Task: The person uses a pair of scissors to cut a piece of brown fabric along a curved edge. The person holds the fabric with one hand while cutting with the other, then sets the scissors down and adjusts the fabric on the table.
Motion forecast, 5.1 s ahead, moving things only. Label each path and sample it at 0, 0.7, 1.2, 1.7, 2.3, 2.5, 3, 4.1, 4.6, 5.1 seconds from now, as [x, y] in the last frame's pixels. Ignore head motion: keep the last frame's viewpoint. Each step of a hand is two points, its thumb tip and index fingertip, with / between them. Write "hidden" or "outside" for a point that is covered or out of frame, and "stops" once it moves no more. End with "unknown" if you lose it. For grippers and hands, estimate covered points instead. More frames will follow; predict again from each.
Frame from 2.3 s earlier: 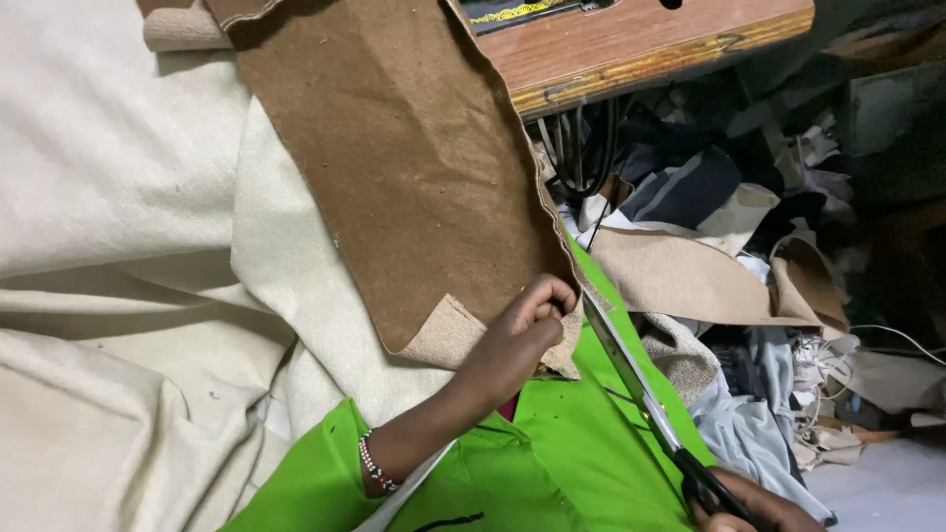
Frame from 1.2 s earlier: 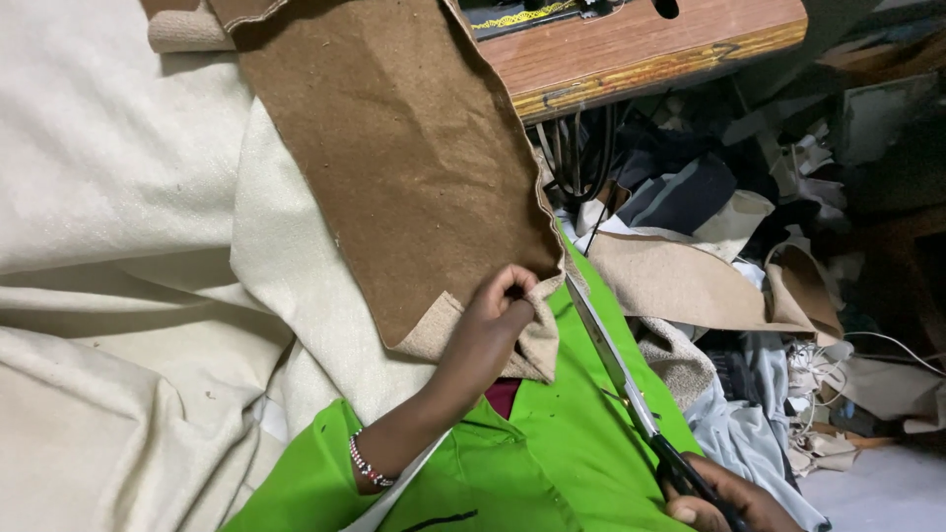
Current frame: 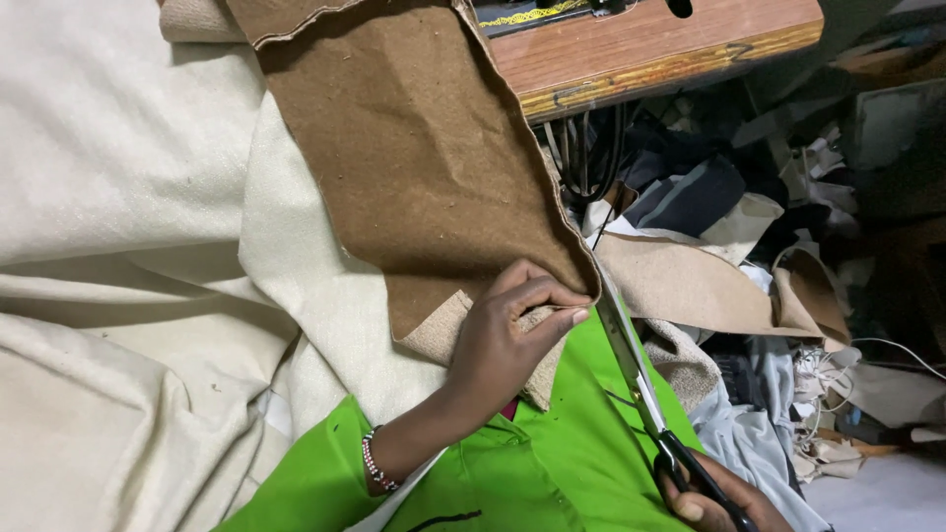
black-handled scissors: [652, 409] [649, 404] [640, 391] [644, 390] [633, 394] [637, 392] [634, 371] [647, 379] [640, 384] [644, 376]
left hand: [581, 316]/[581, 306] [564, 297]/[580, 277] [573, 307]/[585, 277] [548, 299]/[564, 279] [566, 276]/[564, 286] [564, 276]/[563, 280] [564, 277]/[563, 282] [545, 273]/[539, 275] [557, 290]/[543, 277] [560, 291]/[546, 274]
right hand: [675, 494]/[671, 503] [689, 499]/[670, 500] [663, 474]/[652, 479] [658, 475]/[656, 475] [658, 490]/[651, 482] [671, 494]/[644, 443] [630, 467]/[657, 456] [643, 490]/[663, 443] [632, 485]/[660, 432] [637, 470]/[670, 435]

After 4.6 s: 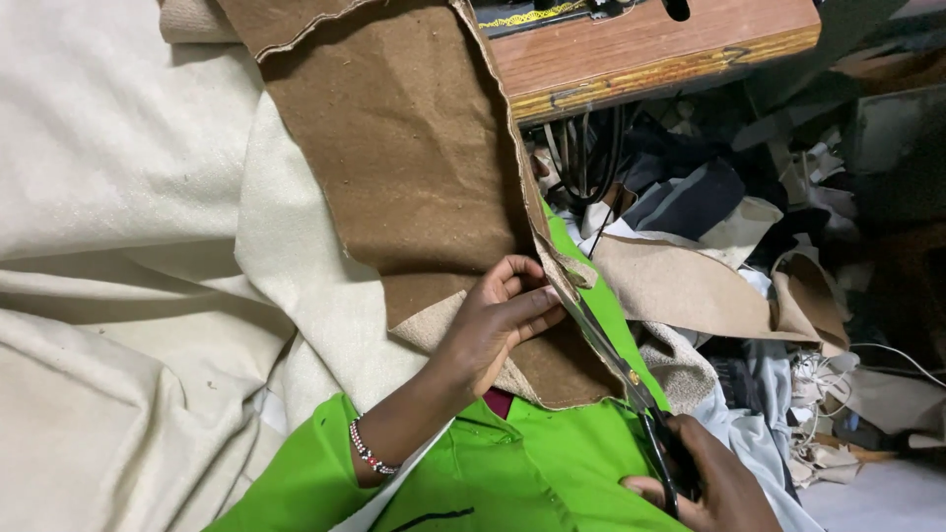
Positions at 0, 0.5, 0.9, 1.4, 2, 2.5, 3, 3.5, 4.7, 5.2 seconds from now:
black-handled scissors: [636, 387] [639, 380] [642, 378] [641, 379] [635, 366] [639, 365] [640, 365] [638, 365] [646, 365] [638, 367]
right hand: [626, 488]/[655, 436] [631, 474]/[665, 439] [636, 467]/[669, 443] [635, 465]/[665, 435] [630, 462]/[669, 427] [647, 453]/[676, 424] [655, 454]/[674, 427] [665, 464]/[671, 419] [684, 473]/[692, 406] [664, 458]/[681, 423]

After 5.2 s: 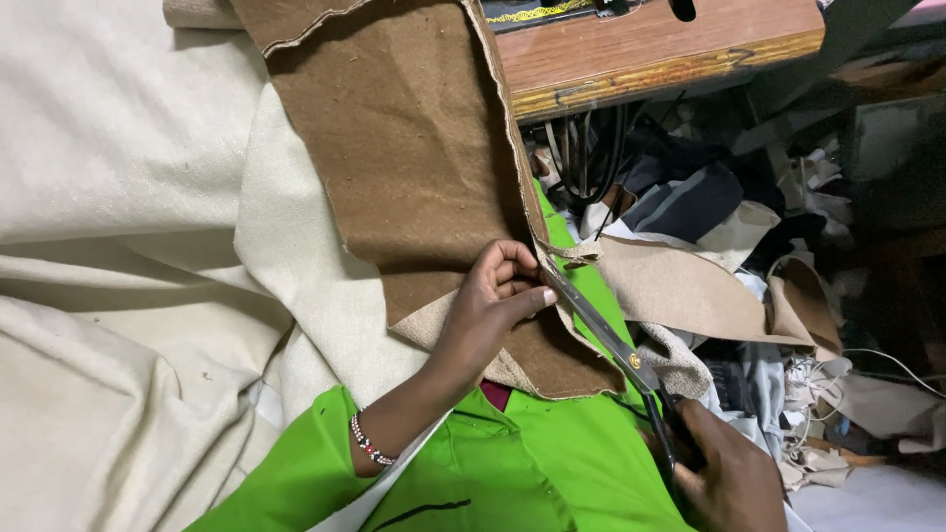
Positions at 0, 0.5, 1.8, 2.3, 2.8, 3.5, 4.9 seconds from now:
black-handled scissors: [636, 365] [632, 359] [642, 354] [635, 345] [627, 342] [627, 334] [605, 314]
left hand: [552, 293]/[533, 268] [550, 290]/[539, 259] [557, 288]/[542, 239] [556, 288]/[543, 237] [558, 291]/[546, 240] [555, 291]/[548, 249] [550, 279]/[550, 274]
right hand: [659, 456]/[677, 421] [654, 454]/[660, 415] [642, 442]/[672, 394] [643, 436]/[670, 387] [648, 436]/[658, 388] [636, 426]/[662, 390] [624, 408]/[631, 367]

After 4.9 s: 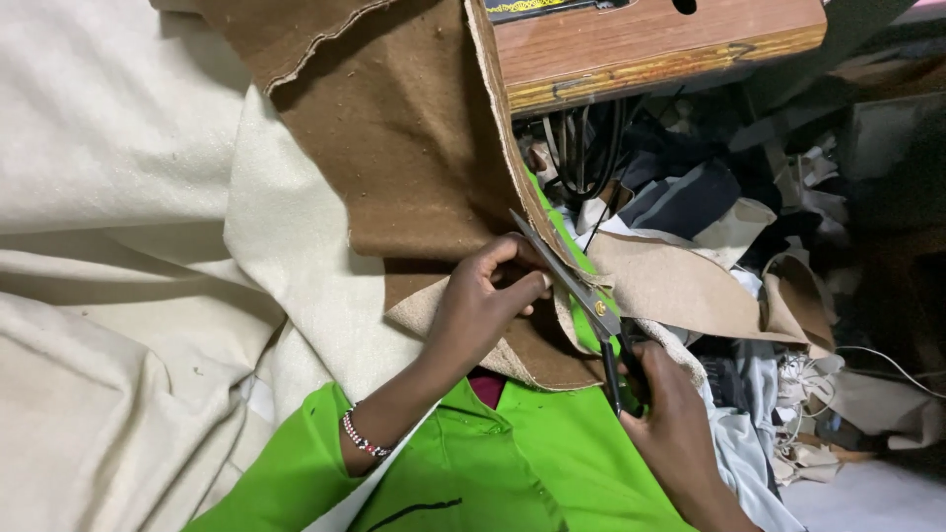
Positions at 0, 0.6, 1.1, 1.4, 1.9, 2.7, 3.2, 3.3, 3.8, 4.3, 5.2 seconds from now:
black-handled scissors: [600, 312] [588, 330] [588, 330] [586, 328] [586, 327] [587, 323] [588, 300] [587, 292] [588, 282] [580, 291] [583, 294]
left hand: [545, 276]/[545, 272] [554, 262]/[547, 263] [550, 261]/[550, 263] [552, 262]/[553, 263] [536, 264]/[536, 265] [518, 271]/[508, 205] [537, 271]/[531, 241] [535, 272]/[531, 222] [532, 275]/[530, 220] [535, 241]/[515, 209] [523, 247]/[526, 214]
right hand: [618, 407]/[625, 365] [603, 404]/[598, 368] [627, 417]/[591, 357] [592, 402]/[589, 361] [589, 403]/[585, 402] [590, 408]/[599, 391] [565, 395]/[598, 353] [566, 387]/[597, 350] [567, 375]/[604, 342] [563, 385]/[594, 347] [560, 384]/[593, 354]

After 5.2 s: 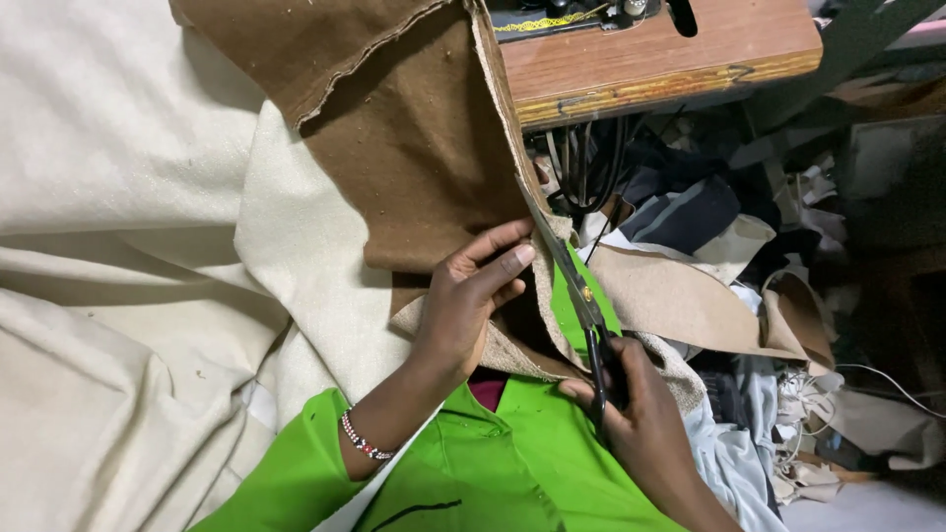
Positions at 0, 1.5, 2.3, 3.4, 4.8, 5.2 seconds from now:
brown fabric with beige backing: [418, 173] [411, 169] [413, 169] [399, 169] stops
left hand: [528, 254]/[531, 223] [514, 260]/[525, 225] [518, 264]/[525, 231] [514, 261]/[519, 235] [507, 256]/[506, 231] [511, 260]/[507, 233]
right hand: [562, 391]/[594, 362] [552, 397]/[576, 357] [565, 383]/[575, 370] [547, 403]/[589, 359] [545, 408]/[588, 348] [541, 390]/[585, 343]

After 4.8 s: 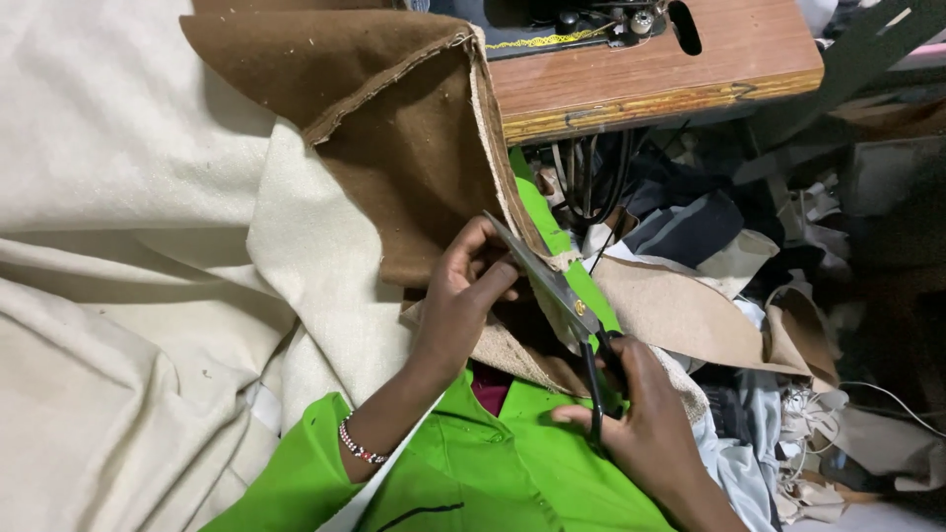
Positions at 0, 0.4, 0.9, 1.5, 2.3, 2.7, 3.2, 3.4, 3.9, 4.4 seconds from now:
left hand: [516, 263]/[516, 239] [520, 267]/[516, 241] [519, 251]/[516, 242] [510, 250]/[503, 222] [523, 270]/[516, 248] [519, 277]/[495, 214] [515, 277]/[500, 212] [515, 280]/[504, 213] [518, 287]/[509, 218] [514, 290]/[497, 232]
right hand: [550, 414]/[594, 356] [547, 396]/[590, 351] [562, 388]/[584, 357] [543, 400]/[577, 359] [553, 395]/[577, 382] [546, 398]/[582, 367] [550, 398]/[568, 365] [555, 406]/[578, 401] [555, 390]/[571, 372] [559, 393]/[579, 381]

